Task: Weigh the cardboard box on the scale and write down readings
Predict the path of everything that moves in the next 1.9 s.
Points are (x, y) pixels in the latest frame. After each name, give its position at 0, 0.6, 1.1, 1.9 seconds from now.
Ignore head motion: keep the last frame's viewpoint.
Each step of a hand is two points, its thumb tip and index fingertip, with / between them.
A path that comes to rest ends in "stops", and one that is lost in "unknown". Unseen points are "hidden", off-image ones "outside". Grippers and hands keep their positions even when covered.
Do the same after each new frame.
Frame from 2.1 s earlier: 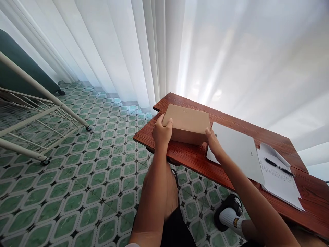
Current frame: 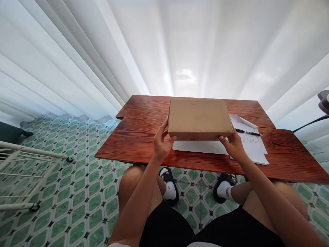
brown cardboard box: (199, 119) (210, 120) stops
left hand: (176, 136)/(168, 118) (187, 132)/(182, 121) (187, 132)/(183, 122) (173, 125)/(183, 122)
right hand: (219, 135)/(224, 118) (229, 133)/(233, 119) (228, 134)/(233, 119) (228, 135)/(231, 123)

